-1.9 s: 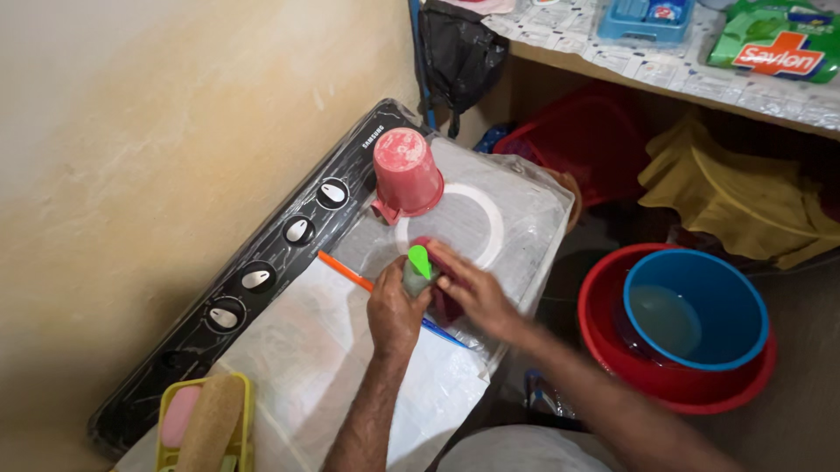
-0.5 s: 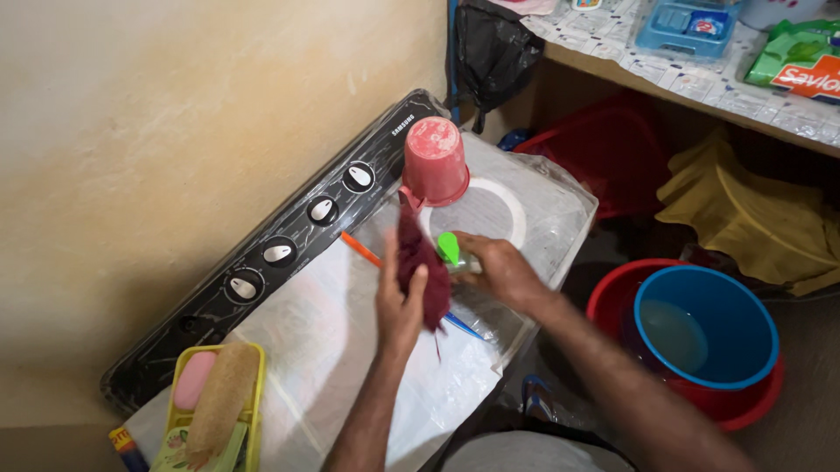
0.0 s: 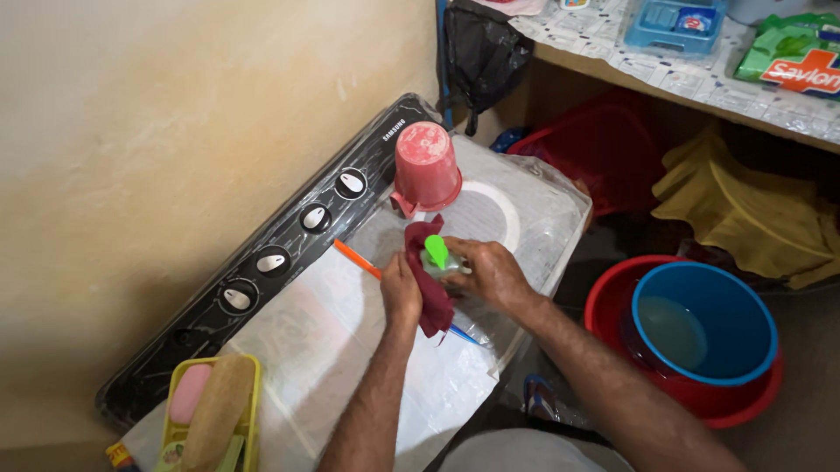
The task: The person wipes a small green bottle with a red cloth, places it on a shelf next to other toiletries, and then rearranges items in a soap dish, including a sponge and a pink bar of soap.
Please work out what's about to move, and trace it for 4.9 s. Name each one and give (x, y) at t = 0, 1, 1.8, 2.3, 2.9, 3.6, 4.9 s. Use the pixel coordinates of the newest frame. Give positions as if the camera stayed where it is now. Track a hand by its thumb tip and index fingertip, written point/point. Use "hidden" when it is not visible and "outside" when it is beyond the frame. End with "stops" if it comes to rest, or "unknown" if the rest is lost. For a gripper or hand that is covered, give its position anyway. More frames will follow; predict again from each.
dark red cloth: (427, 278) (462, 323) (539, 291) (466, 284) (483, 260) (516, 207) (443, 280)
left hand: (403, 248)/(415, 257) (429, 315)/(436, 330) (433, 301)/(410, 267) (434, 251)/(422, 241) (442, 241)/(430, 226) (449, 270)/(430, 236) (424, 267)/(424, 258)
right hand: (445, 283)/(438, 242) (442, 279)/(442, 235) (527, 290)/(531, 251) (460, 284)/(464, 239) (491, 284)/(474, 253) (507, 192)/(511, 170) (432, 277)/(417, 237)

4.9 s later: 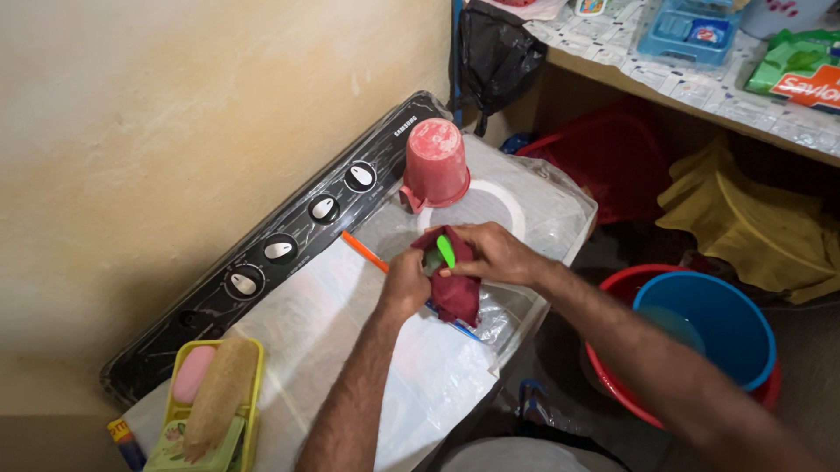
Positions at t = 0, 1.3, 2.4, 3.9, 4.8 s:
small green pump bottle: (440, 257) (432, 249) (716, 206) (586, 182) (420, 241)
dark red cloth: (454, 282) (484, 257) hidden (484, 252) (490, 272)
left hand: (432, 269)/(434, 260) (446, 262)/(424, 242) (735, 227)/(709, 179) (623, 188)/(590, 174) (440, 243)/(414, 215)
right hand: (442, 278)/(429, 238) (469, 271)/(487, 212) (692, 237)/(785, 189) (577, 225)/(597, 180) (478, 306)/(471, 235)

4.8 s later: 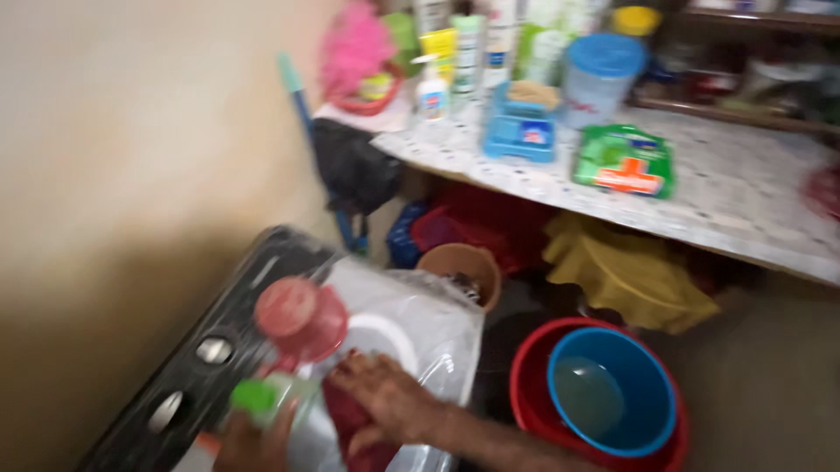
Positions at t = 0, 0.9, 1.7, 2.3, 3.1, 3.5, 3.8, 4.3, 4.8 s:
small red bottle: (709, 81) (709, 81) (709, 81) (709, 81) (709, 81) (709, 81) (709, 81) (709, 81) (706, 114)
left hand: (300, 396)/(267, 370) (364, 290)/(324, 269) (634, 293)/(628, 236) (684, 232)/(701, 181) (668, 174)/(675, 133) (687, 155)/(697, 117) (719, 127)/(730, 96) (734, 119)/(738, 96) (695, 117)/(701, 98)
right hand: (358, 452)/(337, 374) (445, 359)/(447, 294) (618, 290)/(634, 246) (675, 237)/(694, 196) (665, 180)/(704, 142) (682, 170)/(717, 145) (696, 166)/(731, 147) stops

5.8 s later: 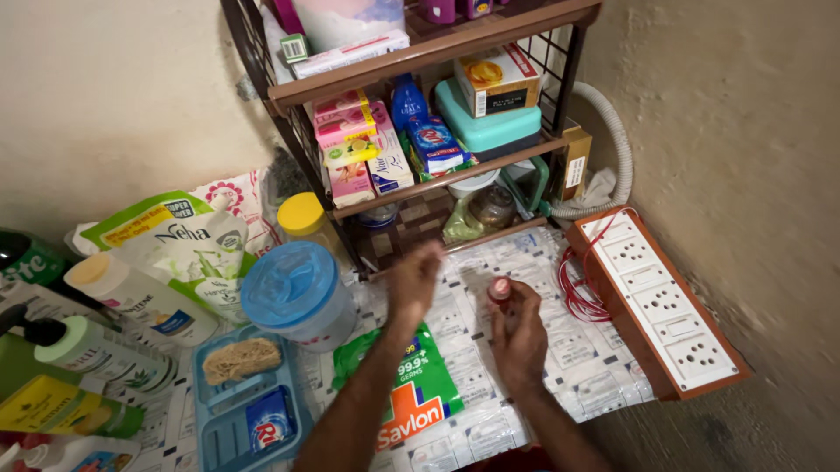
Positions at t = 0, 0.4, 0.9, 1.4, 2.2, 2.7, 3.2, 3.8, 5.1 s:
clear plastic container with blue base: (377, 216) (377, 216) hidden hidden hidden (394, 224) (414, 280) (503, 378) (499, 376)
left hand: (441, 259)/(437, 249) (387, 221)/(363, 210) (371, 217)/(348, 218) (374, 220)/(375, 229) (367, 214)/(361, 210) (375, 248)/(374, 239) (406, 335)/(392, 306) (510, 438)/(477, 402) (488, 418)/(462, 389)
right hand: (496, 308)/(515, 285) (483, 309)/(519, 275) (448, 331)/(457, 298) (408, 196)/(425, 189) (402, 199)/(422, 190) (396, 221)/(425, 203) (423, 296)/(453, 270) (520, 392)/(545, 359) (509, 422)/(521, 360)

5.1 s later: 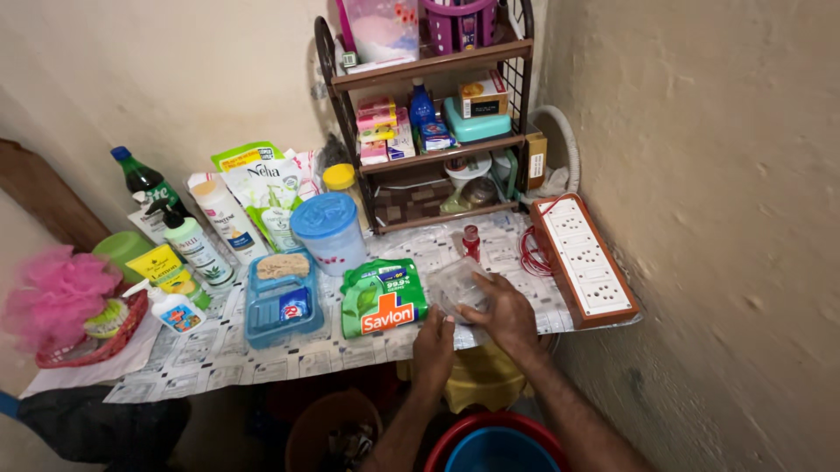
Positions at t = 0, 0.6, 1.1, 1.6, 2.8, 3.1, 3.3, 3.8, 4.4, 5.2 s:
clear plastic container with blue base: (459, 288) (466, 288) (466, 288) (456, 291) (454, 286) (449, 275) (446, 280) (450, 286) (469, 298) (414, 200)
left hand: (449, 321)/(437, 306) (444, 314)/(438, 303) (455, 311)/(439, 302) (454, 314)/(445, 301) (440, 314)/(439, 303) (426, 304)/(430, 294) (428, 306)/(435, 304) (431, 314)/(431, 303) (439, 332)/(442, 317) (395, 227)/(403, 220)
right hand: (460, 314)/(475, 275) (462, 314)/(478, 271) (461, 333)/(477, 276) (459, 328)/(472, 277) (451, 322)/(472, 272) (442, 317)/(463, 263) (437, 317)/(456, 267) (442, 324)/(466, 274) (461, 338)/(491, 285) (403, 229)/(424, 187)

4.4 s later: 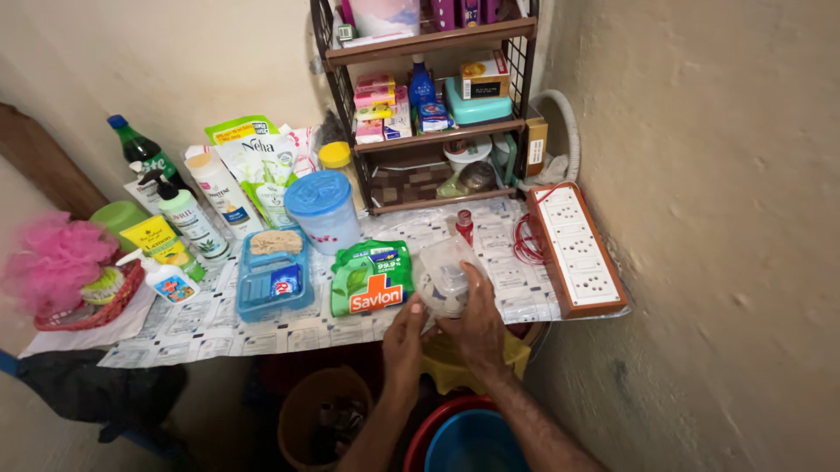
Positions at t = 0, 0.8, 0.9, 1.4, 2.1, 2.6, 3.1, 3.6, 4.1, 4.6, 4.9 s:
clear plastic container with blue base: (446, 275) (400, 177) stops
green Savlon pouch: (370, 278) (370, 278) (370, 278) (370, 278) (370, 278) (381, 260) (358, 278) (364, 283) stops
left hand: (415, 307)/(421, 293) (380, 203)/(391, 197) (381, 196)/(389, 192) (381, 193)/(390, 192) (365, 206)/(373, 202) (370, 247)/(362, 228) (379, 305)/(365, 285) (348, 334)/(321, 304) outside/(245, 466) (364, 365)/(337, 325) (384, 310)/(367, 270)
right hand: (436, 314)/(466, 262) (389, 206)/(410, 164) (388, 199)/(409, 157) (389, 193)/(416, 159) (393, 189)/(404, 156) (399, 266)/(413, 248) (387, 298)/(398, 269) (362, 346)/(338, 305) (312, 436)/(285, 397) (375, 344)/(367, 297) (405, 294)/(411, 250)

